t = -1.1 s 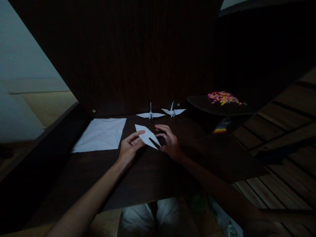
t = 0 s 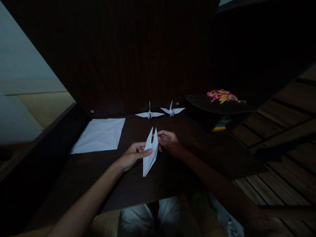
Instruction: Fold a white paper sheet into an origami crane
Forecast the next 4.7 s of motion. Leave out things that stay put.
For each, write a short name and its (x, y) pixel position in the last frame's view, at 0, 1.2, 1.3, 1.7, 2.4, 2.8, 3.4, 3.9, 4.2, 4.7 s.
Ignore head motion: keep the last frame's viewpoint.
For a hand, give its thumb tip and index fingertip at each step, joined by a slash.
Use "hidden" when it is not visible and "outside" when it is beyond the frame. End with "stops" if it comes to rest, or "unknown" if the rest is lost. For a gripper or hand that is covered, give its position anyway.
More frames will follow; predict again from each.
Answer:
white origami crane: (151, 152) (149, 155) (149, 155) (148, 154) (147, 148) (145, 152) (145, 150) (144, 151) (145, 153) (144, 154)
left hand: (154, 152)/(159, 149) (156, 152)/(155, 152) (157, 152)/(155, 152) (156, 151)/(154, 150) (153, 144)/(152, 144) (153, 143)/(152, 144) (150, 142)/(149, 144) stops
right hand: (157, 140)/(155, 137) (157, 145)/(160, 142) (157, 144)/(158, 139) (156, 145)/(157, 145) (155, 139)/(154, 143) (152, 143)/(152, 139) (152, 145)/(152, 138) (151, 141)/(153, 148) (152, 144)/(154, 149) (152, 144)/(154, 150)

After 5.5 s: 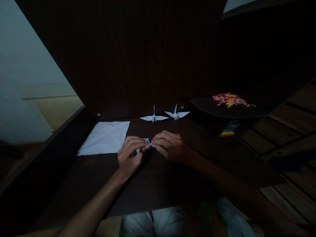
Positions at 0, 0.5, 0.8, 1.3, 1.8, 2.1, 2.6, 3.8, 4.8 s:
white origami crane: (146, 145) (146, 145) (149, 146) (151, 153) (154, 150) (156, 145) (157, 140) (153, 150) (153, 153)
left hand: (148, 146)/(148, 146) (147, 151)/(152, 150) (150, 152)/(154, 151) (153, 148)/(151, 147) (153, 144)/(151, 145) (154, 144)/(150, 144) (154, 144)/(150, 148) (155, 148)/(153, 150) (155, 153)/(153, 153)
right hand: (154, 146)/(150, 146) (160, 150)/(153, 150) (161, 151)/(155, 151) (155, 151)/(154, 149) (157, 143)/(158, 144) (159, 139)/(161, 141) (162, 139)/(162, 141) (158, 147)/(156, 142) (155, 151)/(157, 151)

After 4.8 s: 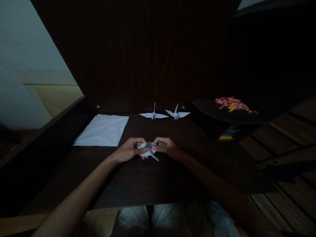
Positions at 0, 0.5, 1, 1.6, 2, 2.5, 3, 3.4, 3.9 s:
white origami crane: (149, 150) (152, 156) (152, 156) (152, 155) (152, 155) (152, 152) (153, 153) (154, 154) (155, 155)
left hand: (151, 151)/(148, 150) (153, 156)/(149, 159) (153, 157)/(149, 161) (152, 156)/(148, 158) (152, 156)/(147, 159) (151, 154)/(147, 157) (151, 155)/(147, 157) (150, 156)/(146, 158) (150, 157)/(146, 159)
right hand: (151, 148)/(153, 149) (153, 158)/(155, 156) (153, 156)/(154, 158) (156, 153)/(158, 156) (158, 152)/(159, 155) (158, 148)/(162, 153) (160, 149)/(162, 153) (161, 150)/(163, 153) (162, 150)/(164, 153)

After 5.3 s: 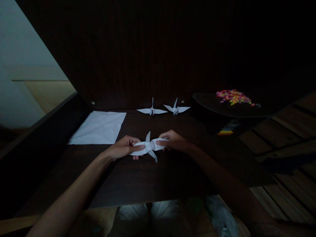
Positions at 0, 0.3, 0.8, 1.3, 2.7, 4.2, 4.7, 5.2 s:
white origami crane: (150, 147) (150, 146) (150, 143) (149, 138) (147, 134) (149, 133) (163, 129) (177, 125)
left hand: (148, 148)/(144, 152) (148, 149)/(144, 151) (144, 144)/(138, 148) (141, 137)/(137, 141) (140, 142)/(140, 139) (140, 137)/(142, 139) (154, 136)/(155, 136) (169, 131)/(171, 132)
right hand: (156, 143)/(159, 146) (156, 144)/(160, 145) (158, 138)/(162, 141) (161, 133)/(164, 136) (156, 139)/(154, 137) (154, 147)/(155, 139) (163, 134)/(164, 139) (179, 128)/(180, 132)

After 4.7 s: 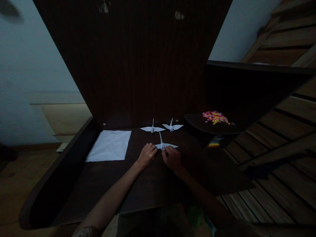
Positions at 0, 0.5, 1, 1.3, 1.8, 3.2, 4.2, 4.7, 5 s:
white origami crane: (163, 146) (174, 142) (177, 138) stops
white square paper sheet: (110, 145) (110, 145) (110, 145) (110, 145) (110, 145) (120, 132) (154, 164) (160, 169) (160, 167)
left hand: (156, 151)/(157, 151) (168, 146)/(170, 147) (170, 146)/(170, 144) (166, 149)/(168, 146) (139, 143)/(138, 138) (126, 137)/(125, 138) (139, 158)/(139, 152) (152, 157)/(149, 141) (152, 152)/(152, 149)
right hand: (164, 149)/(165, 154) (176, 144)/(177, 147) (178, 141)/(180, 144) (179, 141)/(181, 144) (179, 141)/(181, 142) (174, 150)/(175, 153) unknown

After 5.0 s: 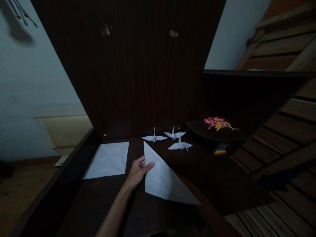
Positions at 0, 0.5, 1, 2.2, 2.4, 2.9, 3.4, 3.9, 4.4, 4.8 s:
white square paper sheet: (164, 180) (161, 201) (159, 196) (155, 176) stops
left hand: (155, 164)/(155, 160) (162, 180)/(162, 179) (159, 175)/(158, 176) (150, 163)/(153, 154) (150, 162)/(149, 153) (149, 161)/(147, 152) (150, 162)/(148, 152) (153, 166)/(155, 156) (153, 166)/(156, 156) (152, 162)/(151, 152)

